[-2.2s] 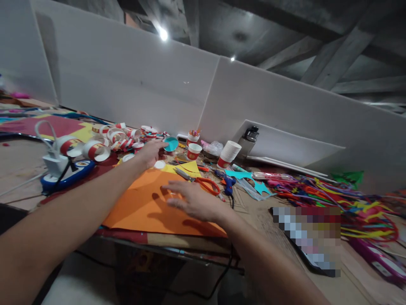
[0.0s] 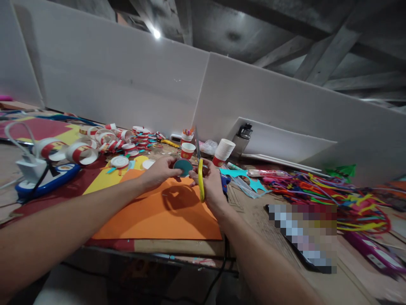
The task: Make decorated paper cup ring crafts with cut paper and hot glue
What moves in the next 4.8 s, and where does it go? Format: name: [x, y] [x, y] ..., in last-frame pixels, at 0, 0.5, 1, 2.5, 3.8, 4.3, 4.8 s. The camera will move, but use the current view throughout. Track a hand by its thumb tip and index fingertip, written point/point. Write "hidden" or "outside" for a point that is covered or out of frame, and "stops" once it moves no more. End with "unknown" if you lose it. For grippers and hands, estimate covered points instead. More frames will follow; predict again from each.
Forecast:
teal-lined paper cup base: [183, 168] [177, 158] [184, 168] [186, 165] [182, 166] [185, 168] [178, 159]
yellow and red handled scissors: [200, 167] [204, 167] [206, 169] [207, 170] [213, 172] [211, 170] [208, 171]
left hand: [186, 172]/[188, 168] [178, 162]/[182, 158] [190, 172]/[190, 167] [188, 175]/[191, 159] [178, 153]/[186, 162] [180, 156]/[188, 164] [180, 160]/[180, 160]
right hand: [189, 172]/[197, 161] [193, 173]/[200, 156] [191, 170]/[201, 162] [193, 166]/[199, 163] [196, 166]/[202, 161] [193, 170]/[201, 161] [196, 164]/[197, 165]

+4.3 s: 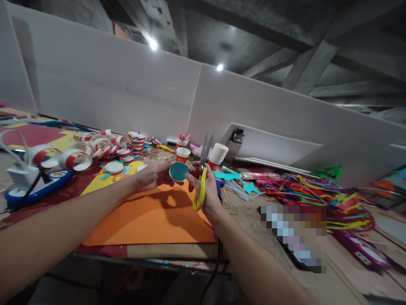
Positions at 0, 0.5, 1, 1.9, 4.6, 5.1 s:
teal-lined paper cup base: [179, 172] [172, 163] [139, 130] [139, 133] [131, 135] [162, 158]
yellow and red handled scissors: [202, 174] [201, 174] [185, 179] hidden [179, 198] [179, 198]
white paper cup bottom disc: [144, 169] [144, 169] [144, 169] [145, 169] [173, 180] [173, 180]
yellow paper circle: hidden hidden hidden hidden [146, 152] [168, 156]
left hand: [174, 161]/[182, 168] [174, 165]/[174, 165] [144, 135]/[143, 130] [139, 133]/[134, 133] [132, 133]/[129, 133] [162, 153]/[165, 152]
right hand: [187, 174]/[194, 165] [190, 168]/[190, 169] [182, 188]/[184, 180] [143, 178]/[150, 166] [152, 148]/[152, 150] [174, 157]/[175, 157]

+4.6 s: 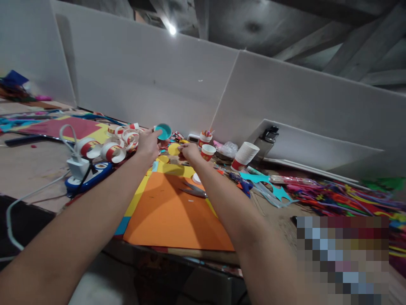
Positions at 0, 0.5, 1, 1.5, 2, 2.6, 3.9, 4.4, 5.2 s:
teal-lined paper cup base: [162, 132] [191, 157] [195, 158] [196, 159] [195, 160] [195, 159] [183, 147] [188, 154] [185, 146]
yellow paper circle: [174, 149] [203, 158] [205, 160] [204, 160] [203, 162] [205, 162] [190, 178] stops
left hand: [164, 130]/[161, 130] [192, 152]/[195, 151] [200, 161]/[201, 154] [203, 163]/[203, 155] [201, 159]/[202, 156] [203, 155]/[204, 155] [178, 139]/[186, 144] [193, 153]/[192, 150] [189, 148]/[188, 145]
right hand: [179, 145]/[179, 146] [203, 157]/[204, 157] [202, 158]/[205, 160] [201, 160]/[204, 158] [200, 159]/[204, 158] [202, 162]/[205, 160] [191, 168]/[195, 165] [211, 184]/[209, 180] [216, 209]/[209, 194]

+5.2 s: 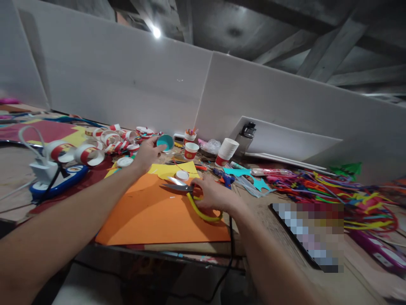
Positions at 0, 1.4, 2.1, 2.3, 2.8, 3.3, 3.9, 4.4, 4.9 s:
teal-lined paper cup base: [165, 143] [170, 147] [170, 147] [170, 147] [170, 147] [171, 148] stops
yellow and red handled scissors: [191, 192] [192, 177] [192, 177] [192, 177] [192, 178] [193, 178] [195, 175] stops
left hand: [168, 145]/[168, 142] [173, 148]/[180, 143] [172, 149]/[180, 143] [172, 149]/[181, 144] [172, 149]/[181, 143] [171, 150]/[180, 144] [172, 146]/[177, 140] [175, 147]/[181, 142] [174, 148]/[181, 142]
right hand: [198, 203]/[191, 188] [186, 181]/[184, 182] [185, 181]/[183, 182] [185, 180]/[184, 183] [185, 180]/[183, 182] [186, 182]/[181, 182] [187, 177]/[187, 184] stops

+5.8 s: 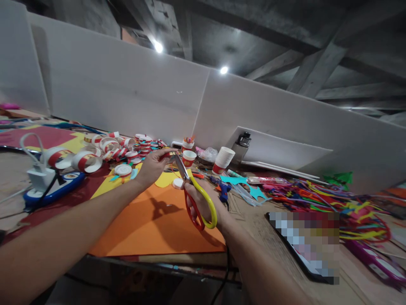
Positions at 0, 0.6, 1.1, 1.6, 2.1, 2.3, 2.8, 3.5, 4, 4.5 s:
teal-lined paper cup base: [171, 156] [169, 156] [166, 157] [164, 159] [166, 161] stops
left hand: [173, 155]/[179, 151] [172, 155]/[177, 153] [173, 154]/[172, 152] [172, 154]/[171, 155] [174, 157]/[173, 157] stops
right hand: [184, 183]/[187, 193] [180, 186]/[182, 192] [198, 185]/[192, 173] [196, 184]/[192, 172] [196, 184]/[192, 173] [195, 184]/[192, 173] [195, 185]/[191, 173] [196, 184]/[192, 171] stops

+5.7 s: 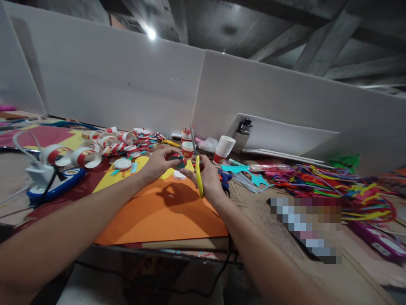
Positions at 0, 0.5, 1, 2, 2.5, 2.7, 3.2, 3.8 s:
teal-lined paper cup base: [178, 161] [180, 167] [179, 161] [174, 158] [168, 148] [166, 147] [168, 149] [170, 150]
yellow and red handled scissors: [197, 164] [194, 163] [195, 164] [199, 164] [192, 174] [189, 176] stops
left hand: [183, 161]/[182, 157] [186, 171]/[185, 167] [182, 159]/[177, 154] [179, 159]/[184, 154] [172, 150]/[176, 143] [170, 149]/[174, 140] stops
right hand: [184, 170]/[190, 159] [188, 167]/[190, 156] [182, 169]/[187, 161] [188, 167]/[190, 160] [184, 176]/[185, 178] [181, 180]/[181, 181] [176, 181]/[179, 181] [178, 179]/[181, 184]

